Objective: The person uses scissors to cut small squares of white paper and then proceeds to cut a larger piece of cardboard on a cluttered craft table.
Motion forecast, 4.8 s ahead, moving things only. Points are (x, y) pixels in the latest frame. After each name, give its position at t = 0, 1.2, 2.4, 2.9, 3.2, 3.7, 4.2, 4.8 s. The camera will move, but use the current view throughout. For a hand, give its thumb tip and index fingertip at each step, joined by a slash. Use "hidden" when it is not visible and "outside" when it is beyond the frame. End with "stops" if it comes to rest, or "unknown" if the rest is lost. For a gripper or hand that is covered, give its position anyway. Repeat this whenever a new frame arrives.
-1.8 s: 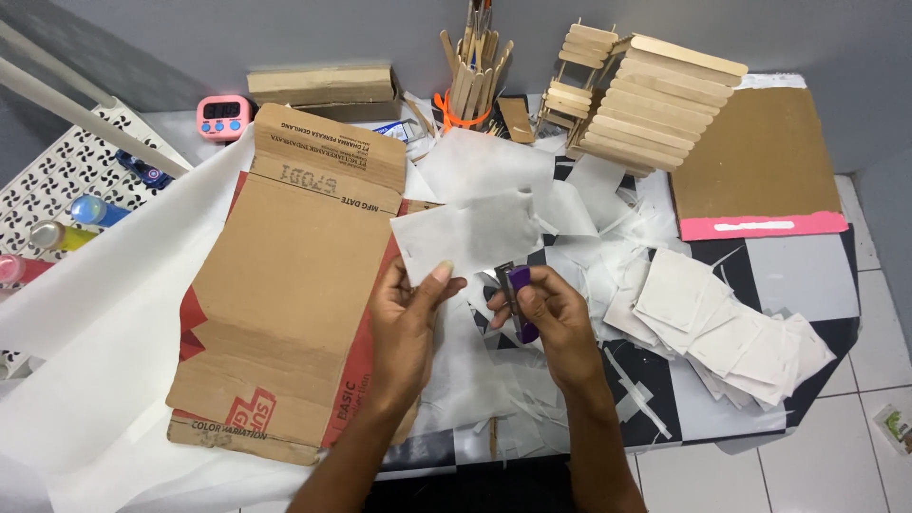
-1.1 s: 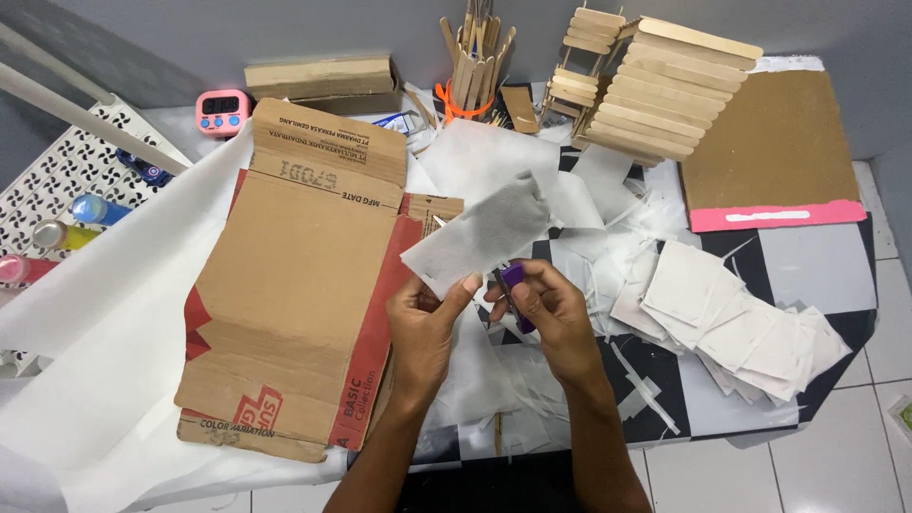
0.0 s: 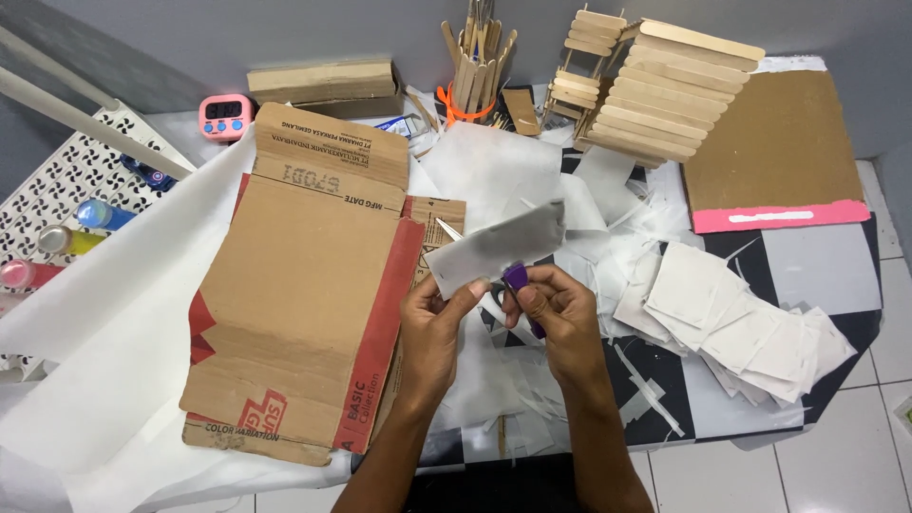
small folded white paper: (496, 247) (474, 232) (452, 222) (455, 219) (462, 215) (470, 218) (464, 222) (429, 213)
purple stapler: (523, 298) (528, 286) (501, 311) (499, 321) (497, 323) (500, 317) (502, 319) (499, 325)
left hand: (486, 283)/(478, 267) (462, 265)/(454, 252) (446, 282)/(428, 253) (461, 283)/(448, 251) (469, 290)/(449, 252) (460, 283)/(458, 258) (453, 276)/(454, 251) (461, 291)/(436, 241)
right hand: (521, 284)/(508, 277) (535, 278)/(520, 264) (500, 299)/(485, 286) (498, 303)/(480, 292) (494, 300)/(478, 288) (494, 302)/(486, 289) (492, 302)/(489, 294) (497, 302)/(478, 287)

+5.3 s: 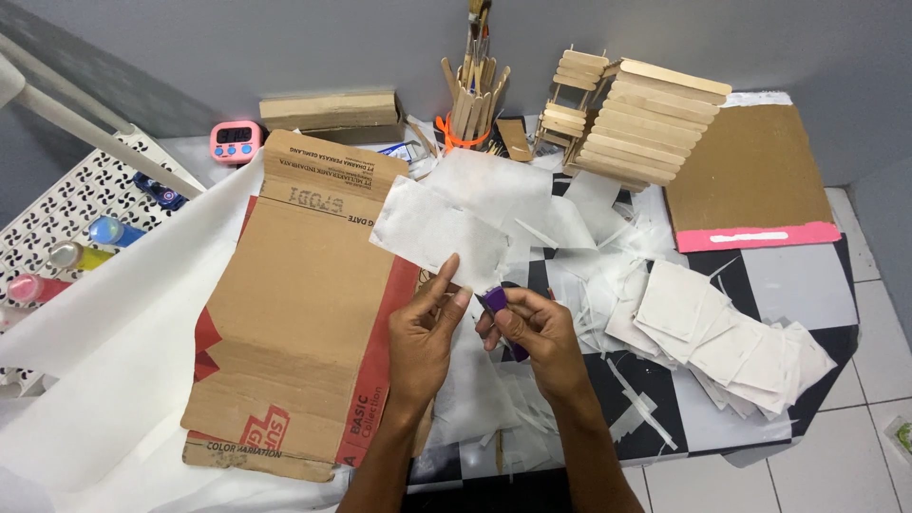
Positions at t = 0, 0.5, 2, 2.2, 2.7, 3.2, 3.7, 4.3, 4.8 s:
small folded white paper: (439, 235) (429, 249) (437, 285) (448, 284) (510, 281) (674, 290) (705, 307) stops
purple stapler: (503, 319) (491, 320) (504, 342) (510, 344) (527, 350) stops
left hand: (463, 295)/(451, 257) (451, 296)/(446, 270) (448, 315)/(367, 259) (450, 312)/(380, 259) (465, 292)/(445, 256) (620, 291)/(624, 244) (655, 322)/(662, 282) (516, 234)/(523, 213) (457, 236)/(461, 216)
right hand: (498, 309)/(484, 297) (485, 313)/(477, 302) (509, 308)/(503, 285) (498, 324)/(513, 279) (562, 312)/(576, 278) (729, 316)/(735, 311) (743, 334)/(765, 330) (563, 272)/(565, 252) (499, 235)/(492, 202)

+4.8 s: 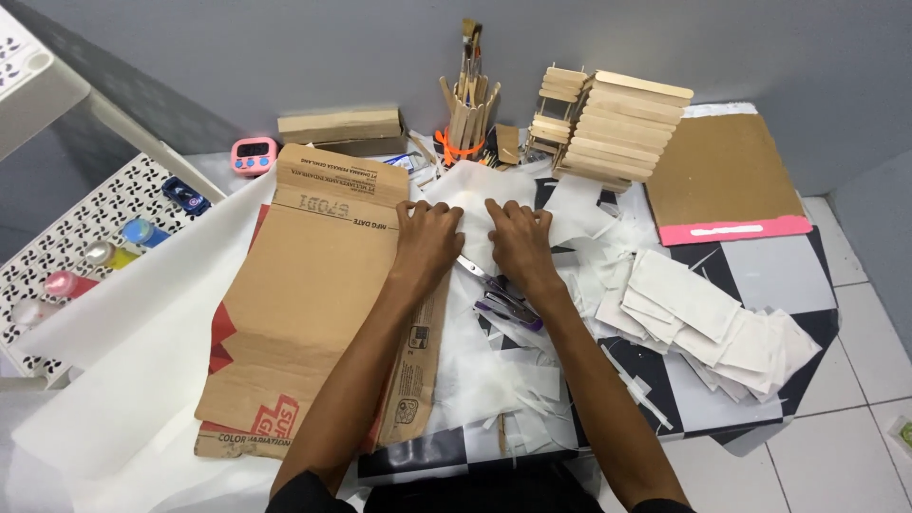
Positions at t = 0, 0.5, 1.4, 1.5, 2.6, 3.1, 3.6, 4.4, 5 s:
black-handled scissors: (487, 279) (487, 279) (472, 253) (481, 250) (514, 261) stops
brown cardboard sheet with red edge and date stamp: (314, 292) (314, 292) (309, 283) (309, 283) (310, 281) (310, 289) (307, 299) (410, 162) (375, 183)
cardboard sheet printed BASIC Collection: (416, 356) (416, 356) (413, 339) (413, 339) (412, 326) (301, 347) stops
large translucent white paper sheet: (480, 197) (528, 174) (542, 178) stops
left hand: (457, 236)/(459, 217) (444, 224)/(452, 212) (426, 216)/(437, 201) (424, 216)/(437, 200) (408, 201)/(428, 179) (391, 208)/(403, 192) (315, 259)/(264, 238) (257, 234)/(254, 201) (428, 344)/(416, 298)
right hand: (495, 234)/(488, 203) (548, 220)/(543, 198) (476, 276)/(465, 261) (485, 269)/(475, 253) (416, 358)/(391, 309) (443, 296)/(438, 268) (390, 345)/(399, 307) (517, 251)/(544, 172) (429, 321)/(410, 322)

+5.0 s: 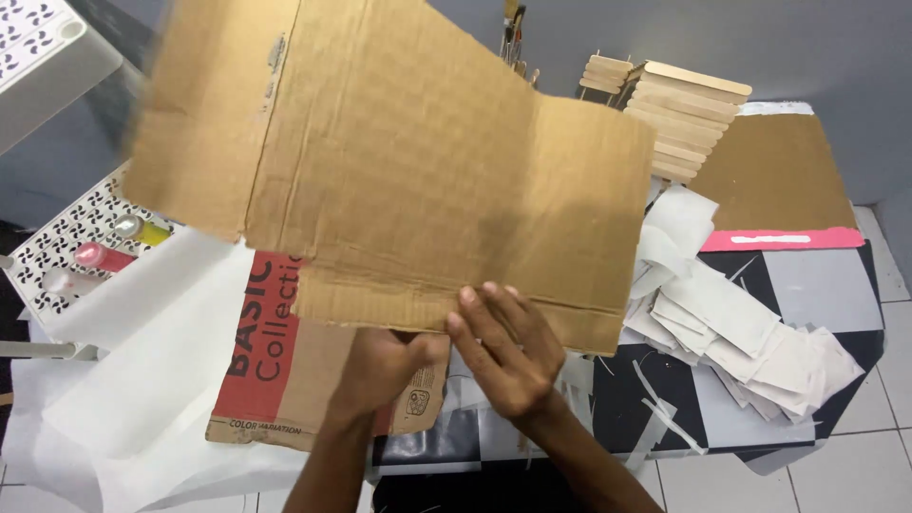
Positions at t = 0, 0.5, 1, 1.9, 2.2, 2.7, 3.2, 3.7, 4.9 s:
black-handled scissors: (543, 259) (543, 259) (543, 259) (543, 259) (543, 259) (543, 259) (543, 259) (539, 258) (539, 366)
brown cardboard sheet with red edge and date stamp: (406, 171) (436, 165) (505, 260) (386, 293) (381, 279) (379, 291) (373, 287) (371, 285) (381, 266)
left hand: (451, 341)/(440, 292) (401, 253)/(381, 213) (429, 255)/(425, 249) (369, 237)/(358, 216) (469, 325)/(459, 262) (493, 348)/(474, 281) (470, 334)/(435, 296) (472, 327)/(452, 299) (482, 313)/(464, 284)
right hand: (457, 321)/(437, 320) (612, 278)/(640, 245) (661, 266)/(648, 228) (550, 303)/(553, 270) (500, 294)/(507, 266) (504, 298)/(511, 273) (499, 322)/(504, 274) (549, 285)/(555, 265) (534, 408)/(529, 356)

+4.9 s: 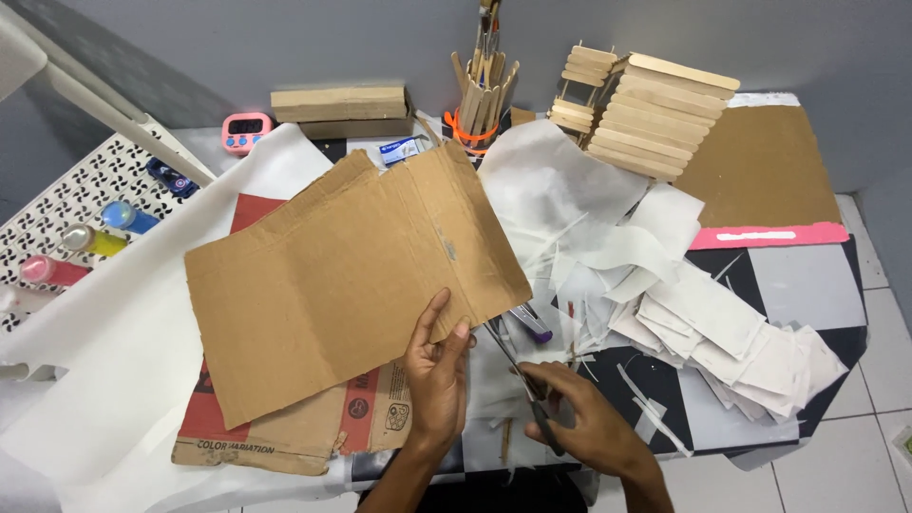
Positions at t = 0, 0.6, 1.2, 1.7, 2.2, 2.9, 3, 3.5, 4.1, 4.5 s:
black-handled scissors: (524, 378) (505, 359) (507, 351) (508, 345) (506, 340) (503, 331) (503, 331) (507, 346) stops
brown cardboard sheet with red edge and date stamp: (355, 278) (358, 281) (360, 280) (365, 287) (369, 280) (366, 282) (366, 280) (376, 279) stops
left hand: (463, 326)/(445, 292) (469, 324)/(448, 290) (479, 324)/(454, 290) (486, 328)/(471, 299) (489, 330)/(476, 307) (485, 330)/(477, 312) (485, 331)/(477, 313) (487, 332)/(466, 304) (485, 331)/(468, 309) (486, 332)/(471, 315)
right hand: (519, 424)/(514, 367) (499, 402)/(498, 349) (503, 391)/(495, 351) (506, 386)/(500, 343) (504, 386)/(501, 336) (508, 377)/(500, 339) (512, 371)/(498, 338) (505, 386)/(497, 342) (499, 387)/(495, 346) (497, 378)/(489, 349)

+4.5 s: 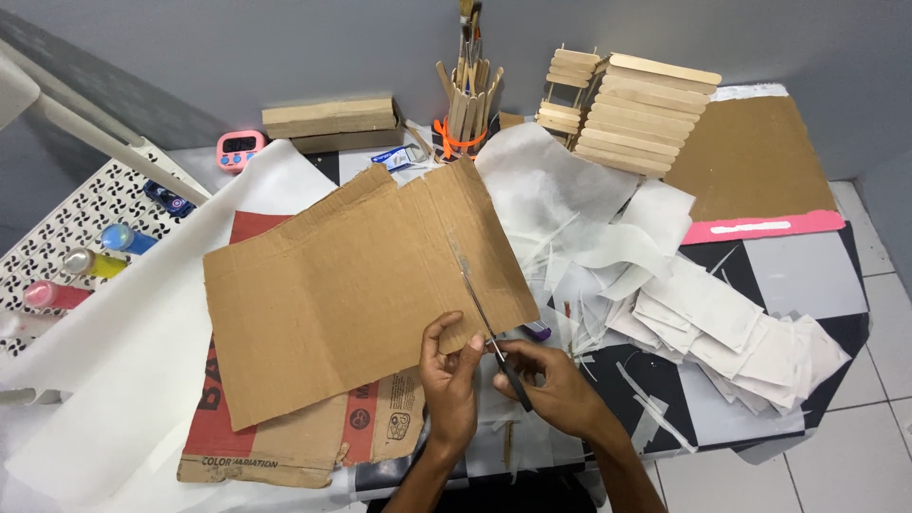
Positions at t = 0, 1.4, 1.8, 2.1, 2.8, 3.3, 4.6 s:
black-handled scissors: (494, 343) (497, 315) (494, 315) (495, 322) (633, 182) (674, 186) (575, 380)
brown cardboard sheet with red edge and date stamp: (368, 289) (387, 282) (383, 279) (389, 280) (381, 268) (286, 291) (373, 338)
left hand: (477, 336)/(463, 319) (491, 347)/(483, 342) (491, 347)/(479, 344) (487, 347)/(474, 339) (496, 364)/(488, 369) (492, 356)/(484, 322) (419, 376)/(422, 337)
right hand: (492, 381)/(483, 352) (490, 339)/(502, 351) (485, 337)/(492, 343) (485, 350)/(494, 348) (563, 246)/(595, 178) (591, 254)/(609, 197) (573, 439)/(545, 397)

